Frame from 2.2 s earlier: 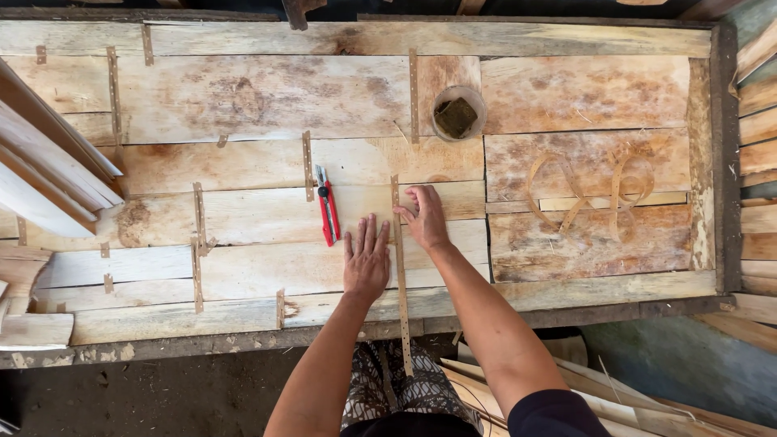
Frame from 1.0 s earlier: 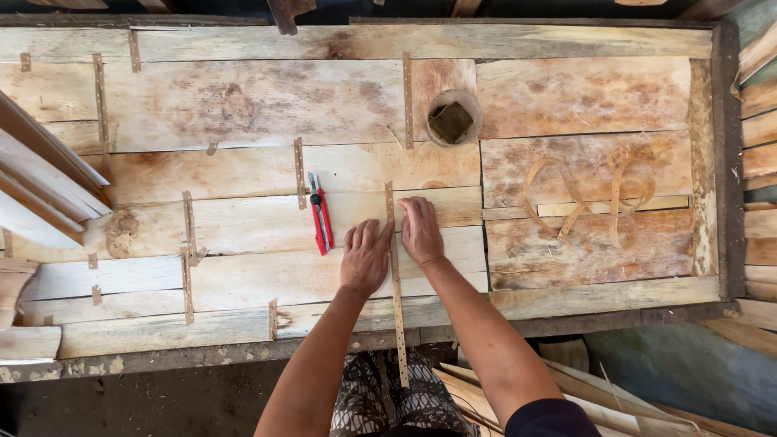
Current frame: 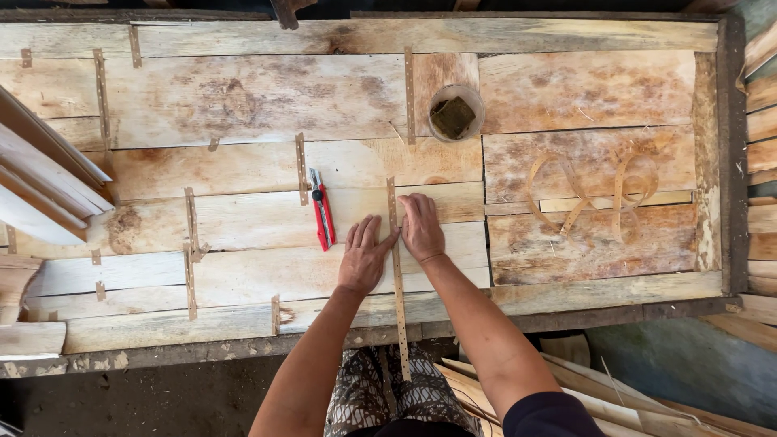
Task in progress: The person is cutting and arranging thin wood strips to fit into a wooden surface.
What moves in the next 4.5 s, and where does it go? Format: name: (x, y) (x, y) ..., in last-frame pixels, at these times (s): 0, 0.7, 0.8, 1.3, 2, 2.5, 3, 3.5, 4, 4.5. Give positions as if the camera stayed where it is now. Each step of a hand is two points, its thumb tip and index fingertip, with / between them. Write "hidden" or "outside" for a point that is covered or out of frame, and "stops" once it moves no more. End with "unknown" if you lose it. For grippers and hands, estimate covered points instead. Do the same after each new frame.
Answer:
short narrow pale veneer strip: (424, 282) (424, 282) (424, 282) (424, 282) (424, 282) (424, 282) (424, 282) (424, 282) (424, 282) (445, 281)
left hand: (382, 248)/(397, 228) (384, 260)/(394, 236) (384, 262)/(394, 236) (388, 265)/(400, 241) (392, 271)/(403, 254) stops
right hand: (407, 216)/(400, 197) (408, 215)/(401, 195) (409, 215)/(401, 195) (408, 214)/(401, 195) (407, 215)/(400, 195) (387, 218)/(404, 205) (399, 214)/(408, 205) (418, 271)/(431, 260) (419, 266)/(430, 262) (413, 276)/(429, 263)

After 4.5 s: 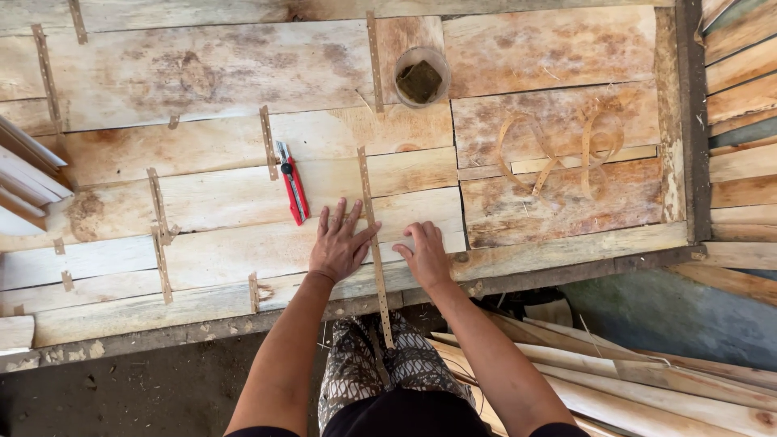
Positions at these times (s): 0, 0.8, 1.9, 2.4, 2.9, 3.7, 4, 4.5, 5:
right hand: (392, 251)/(406, 236) (384, 239)/(391, 237) (395, 256)/(402, 248) (420, 263)/(404, 247) (433, 255)/(426, 242) (406, 239)/(412, 227) (413, 236)/(422, 226) (416, 241)/(420, 227) (443, 252)/(459, 237)

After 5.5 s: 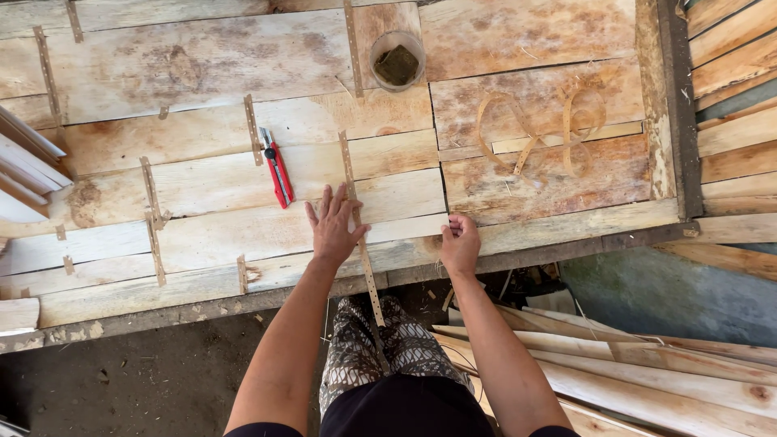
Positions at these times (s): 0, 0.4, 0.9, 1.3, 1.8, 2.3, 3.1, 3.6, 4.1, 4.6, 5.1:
left hand: (368, 229)/(359, 207) (362, 222)/(360, 209) (368, 230)/(360, 208) (367, 231)/(359, 210) (368, 233)/(361, 208) (374, 221)/(362, 209) (374, 219)/(361, 208) (359, 214)/(359, 209) (360, 217)/(351, 204) (359, 227)/(352, 204) (364, 236)/(352, 203)
right hand: (444, 224)/(450, 217) (448, 223)/(450, 217) (444, 224)/(448, 217) (451, 227)/(451, 220) (430, 227)/(454, 220) (429, 226)/(450, 218) (385, 212)/(383, 201) (376, 219)/(385, 211) stops

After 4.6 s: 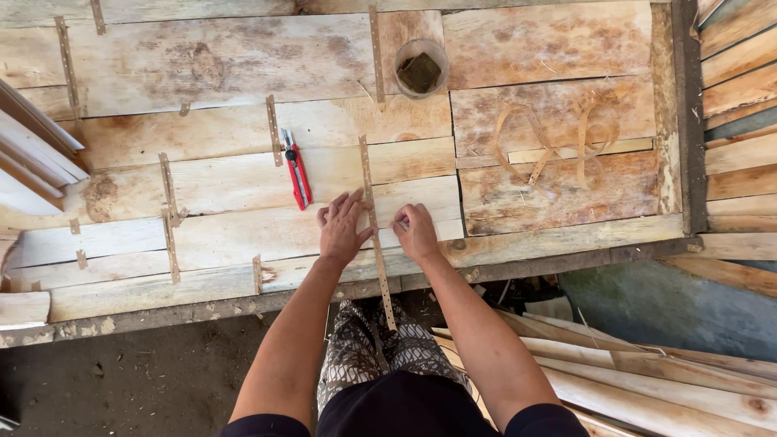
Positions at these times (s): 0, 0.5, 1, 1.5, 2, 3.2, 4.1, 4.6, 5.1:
left hand: (373, 233)/(367, 209) (378, 242)/(368, 209) (360, 225)/(369, 208) (371, 244)/(367, 239) (372, 239)/(368, 238) (370, 256)/(354, 219) (370, 255)/(354, 219) (366, 261)/(352, 222) (371, 257)/(372, 215)
right hand: (390, 223)/(398, 219) (388, 226)/(396, 220) (379, 236)/(396, 223) (380, 236)/(395, 220) (381, 236)/(395, 220) (371, 232)/(394, 222) (374, 263)/(395, 222) (375, 260)/(391, 232) (385, 245)/(395, 220)

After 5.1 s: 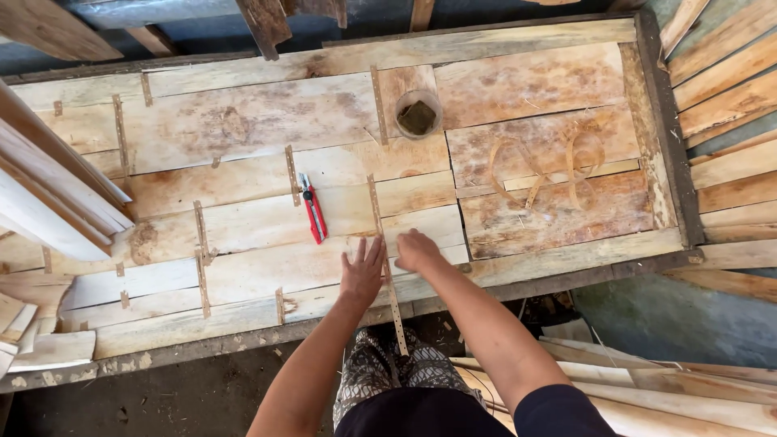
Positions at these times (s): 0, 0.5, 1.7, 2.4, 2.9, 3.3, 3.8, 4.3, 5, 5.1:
strip of perforated brown paper tape: (398, 324) (398, 324) (398, 324) (405, 325) (401, 331) (409, 323) (404, 314) (338, 256) (332, 264) (332, 264)
left hand: (384, 282)/(383, 242) (381, 283)/(381, 244) (381, 280)/(375, 236) (402, 312)/(397, 328) (399, 306)/(397, 317) (408, 301)/(404, 304) (406, 313)/(400, 310) (347, 268)/(337, 256) (437, 270)/(434, 250) (444, 268)/(439, 243)
right hand: (396, 270)/(405, 247) (375, 233)/(404, 232) (386, 272)/(396, 242) (386, 286)/(393, 251) (386, 285)/(392, 254) (387, 283)/(392, 249) (386, 284)/(391, 252) (386, 291)/(391, 259) (459, 268)/(467, 255) (469, 269)/(474, 254)

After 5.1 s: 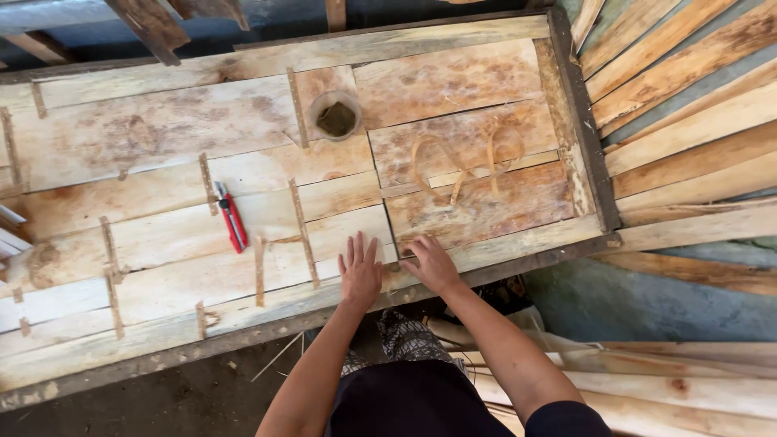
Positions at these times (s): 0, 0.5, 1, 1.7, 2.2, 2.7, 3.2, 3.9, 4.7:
red utility knife: (231, 218) (231, 218) (231, 218) (231, 218) (231, 218) (231, 218) (231, 218) (231, 218) (230, 202)
left hand: (381, 264)/(375, 238) (377, 266)/(375, 235) (377, 267)/(375, 235) (378, 266)/(376, 234) (378, 267)/(375, 234) (380, 268)/(375, 239) (379, 265)/(376, 243) (270, 245)/(257, 245) (238, 204)/(242, 210)
right hand: (402, 263)/(407, 247) (407, 264)/(409, 254) (407, 260)/(410, 255) (404, 259)/(407, 255) (403, 257)/(408, 255) (403, 258)/(406, 251) (407, 254)/(409, 248) (354, 247)/(358, 246) (304, 234)/(308, 234)

